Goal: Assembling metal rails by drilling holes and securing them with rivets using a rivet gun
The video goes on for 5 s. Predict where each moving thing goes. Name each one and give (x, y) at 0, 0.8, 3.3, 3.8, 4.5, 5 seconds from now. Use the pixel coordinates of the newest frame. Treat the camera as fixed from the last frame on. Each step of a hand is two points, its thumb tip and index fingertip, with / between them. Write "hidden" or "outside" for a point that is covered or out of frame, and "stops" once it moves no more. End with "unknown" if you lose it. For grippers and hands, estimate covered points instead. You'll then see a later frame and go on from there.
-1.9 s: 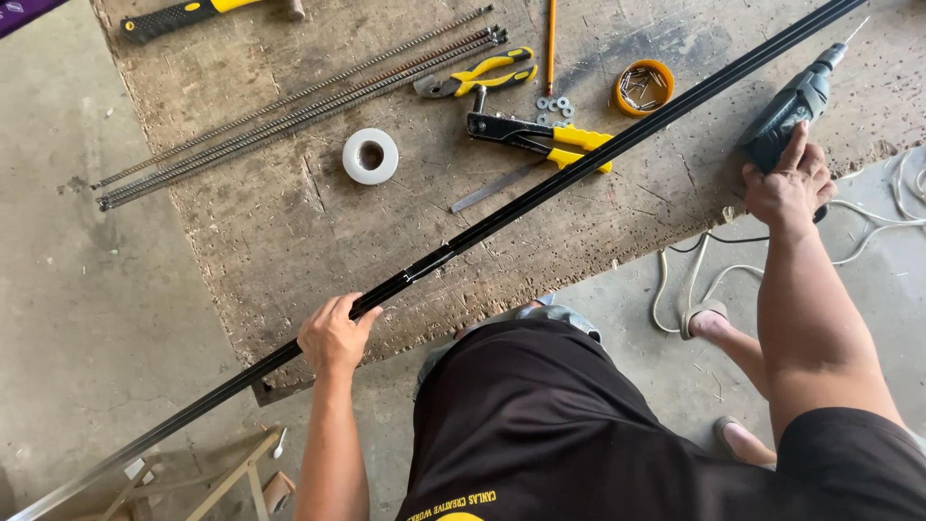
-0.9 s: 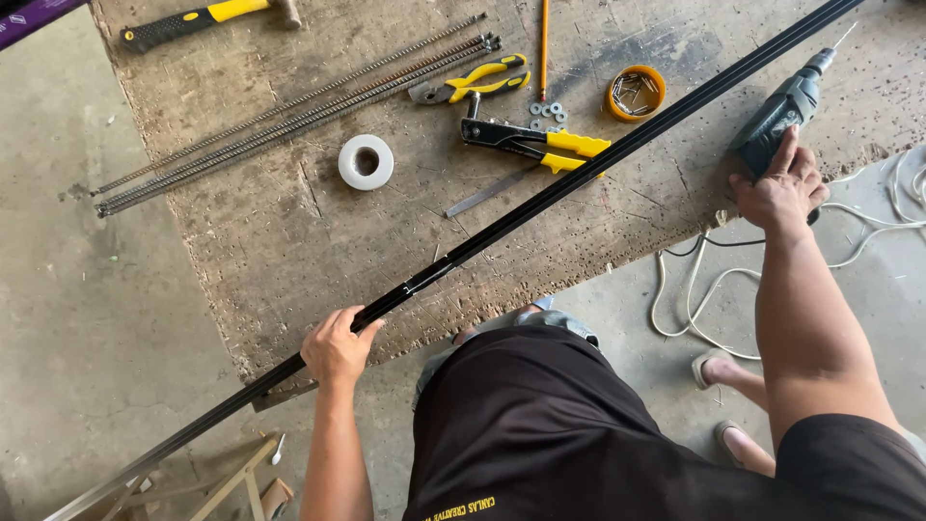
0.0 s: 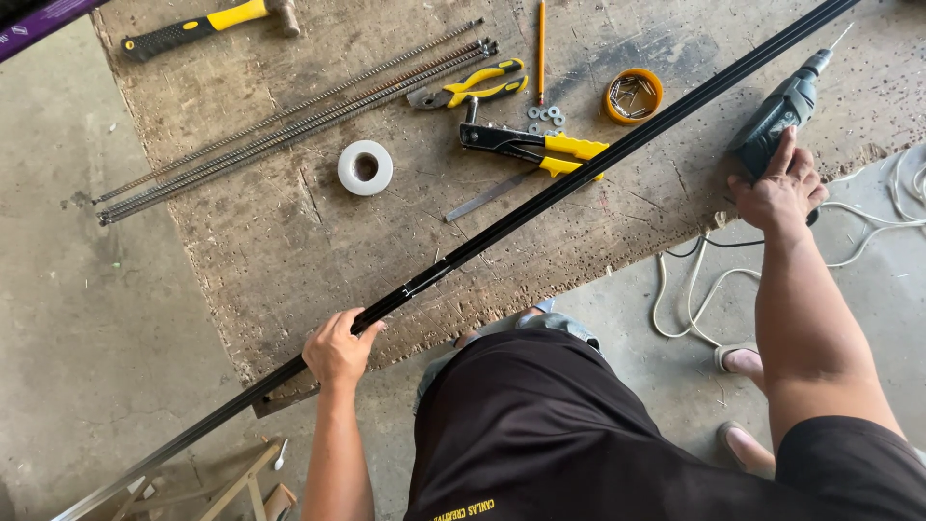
black metal rail with a notch: (427, 278) (426, 257) outside (208, 13) hidden hidden
black metal rail with purple film: (40, 20) (40, 20) outside (515, 114) (478, 311) (460, 311)
teal electric drill: (777, 119) (773, 121) (750, 43) (750, 43) hidden hidden
silver metal latch plate: hidden hidden outside (517, 51) (461, 316) (451, 314)
left hand: (382, 320)/(361, 311) (378, 301)/(356, 291) (343, 17)/outside (379, 121)/(337, 111) (366, 343)/(341, 326) (430, 331)/(410, 310)
right hand: (730, 177)/(790, 131) (728, 180)/(790, 132) outside outside/(589, 6) (513, 290)/(511, 295) (487, 298)/(492, 299)

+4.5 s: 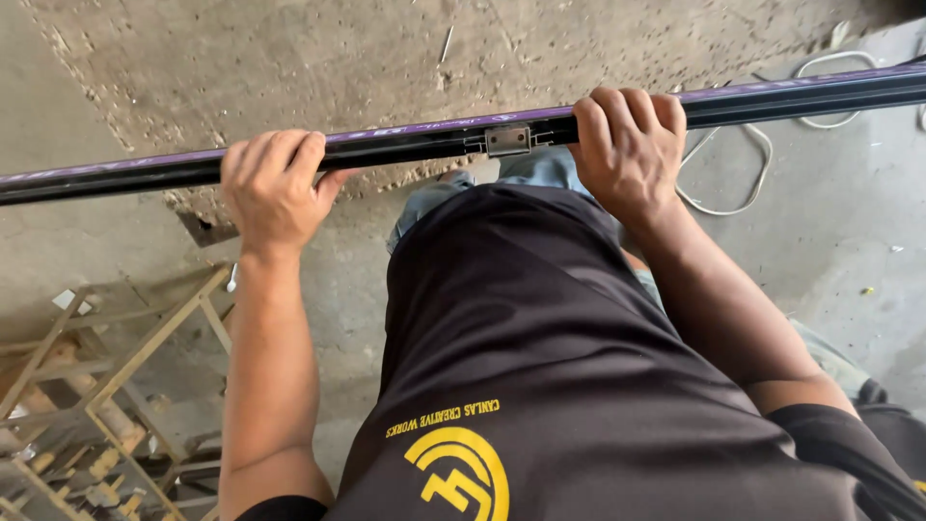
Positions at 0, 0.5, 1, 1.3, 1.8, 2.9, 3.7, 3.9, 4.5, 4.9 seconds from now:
black metal rail with purple film: (495, 136) (475, 133) (476, 146) (476, 147) (480, 149) (480, 152) stops
silver metal latch plate: (508, 139) (473, 135) stops
left hand: (363, 167)/(318, 138) (439, 158)/(416, 124) (437, 135)/(436, 136) stops
right hand: (594, 106)/(586, 115) (525, 117)/(533, 120) (491, 147)/(503, 120) (497, 125)/(501, 123) (493, 130)/(505, 121) (495, 124)/(501, 118) (492, 128)/(502, 116) (493, 126)/(503, 116) (496, 125)/(500, 125) (496, 126)/(501, 125)

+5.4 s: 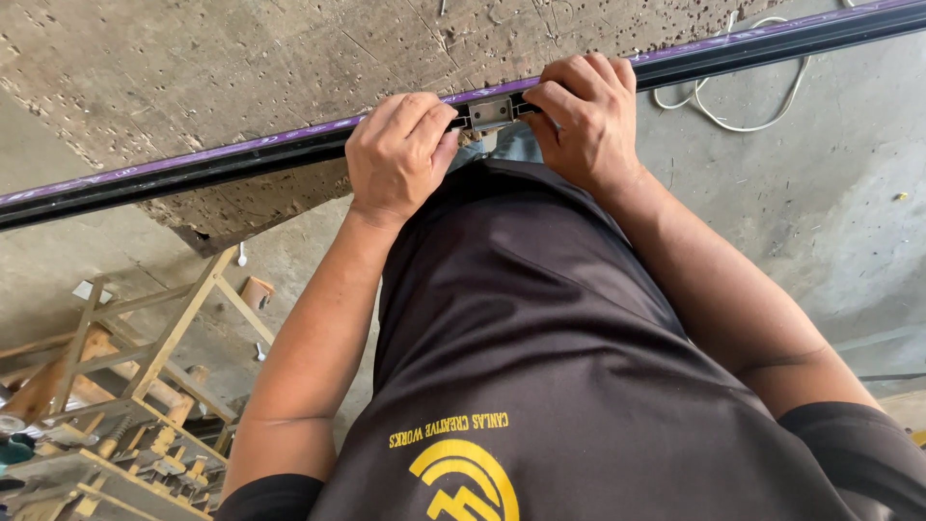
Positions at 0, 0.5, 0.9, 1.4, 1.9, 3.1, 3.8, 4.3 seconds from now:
black metal rail with purple film: (491, 109) (489, 106) (490, 105) (487, 105) (490, 109) (489, 107) (576, 73) (601, 37)
silver metal latch plate: (491, 111) (489, 111) (490, 110) (489, 111) (490, 113) (487, 109) (566, 83) (564, 65)
left hand: (450, 117)/(448, 118) (453, 114)/(446, 115) (455, 113)/(447, 116) (451, 114)/(447, 116) (452, 113)/(447, 118) (469, 133)/(447, 95) (542, 97)/(531, 63) (561, 91)/(529, 39)
right hand: (519, 105)/(529, 99) (521, 107)/(530, 99) (515, 104)/(529, 94) (511, 110)/(528, 98) (512, 108)/(528, 98) outside outside unknown

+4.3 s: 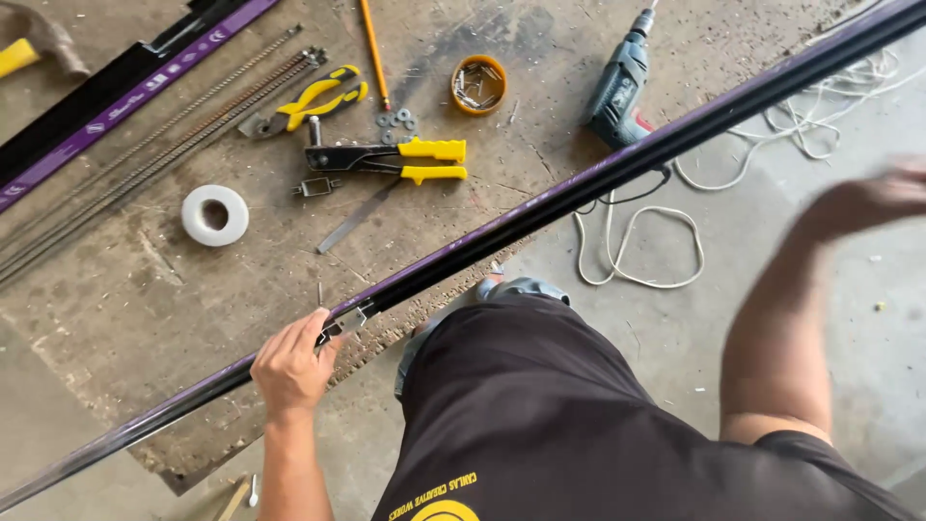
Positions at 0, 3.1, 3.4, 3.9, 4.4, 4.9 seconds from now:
black metal rail with purple film: (369, 301) (359, 279) stops
teal electric drill: (619, 90) (673, 245) (656, 254) (622, 285) (495, 255) (472, 243)
silver metal latch plate: (349, 320) (358, 279) stops
left hand: (346, 334)/(326, 313) (350, 301)/(334, 281) stops

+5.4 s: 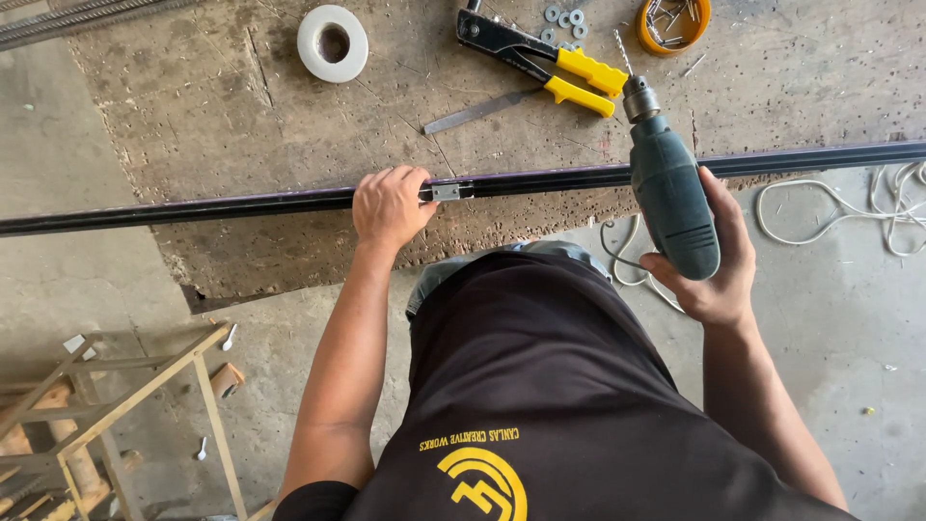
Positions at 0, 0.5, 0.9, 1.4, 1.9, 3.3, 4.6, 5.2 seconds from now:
teal electric drill: (671, 192) (658, 201) (647, 209) (642, 209) (642, 206) (815, 210) (772, 202) (804, 267)
right hand: (647, 262)/(708, 174) (629, 265)/(695, 180) (618, 271)/(681, 187) (608, 268)/(670, 189) (616, 266)/(679, 189) (753, 289)/(875, 193) (721, 286)/(819, 187) (806, 304)/(804, 249)

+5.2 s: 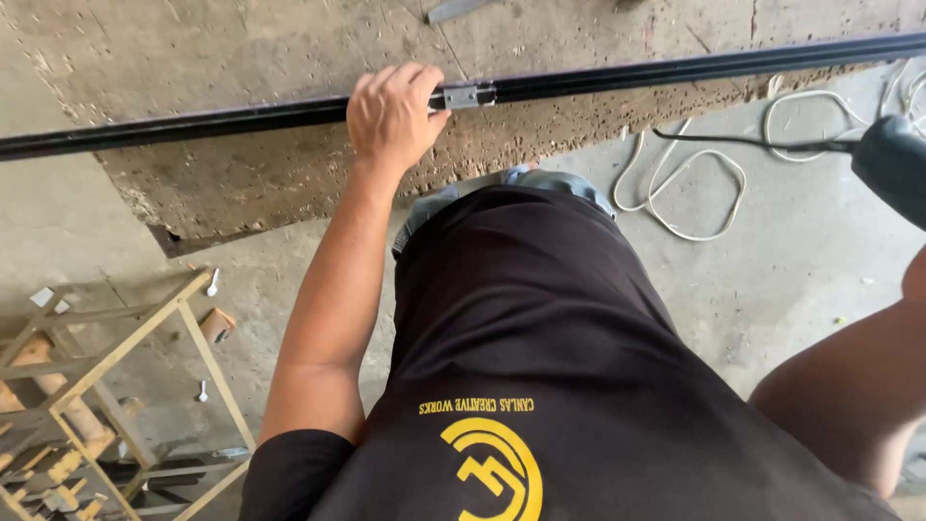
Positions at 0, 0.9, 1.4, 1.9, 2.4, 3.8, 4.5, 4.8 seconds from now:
black metal rail with purple film: (462, 95) (469, 118) (467, 109) (472, 105) (471, 104) (461, 120) stops
teal electric drill: (894, 166) (590, 172) (561, 147) (534, 124) (519, 126) (502, 154) stops
silver metal latch plate: (462, 97) (470, 118) (475, 112) (480, 110) (477, 106) (466, 118) stops
left hand: (447, 108)/(436, 78) (454, 110)/(445, 106) (458, 116)/(463, 103) (463, 115)/(473, 100) (454, 106)/(466, 97) (458, 120)/(456, 125) stops
right hand: (891, 210)/(895, 145) (591, 223)/(614, 128) unknown

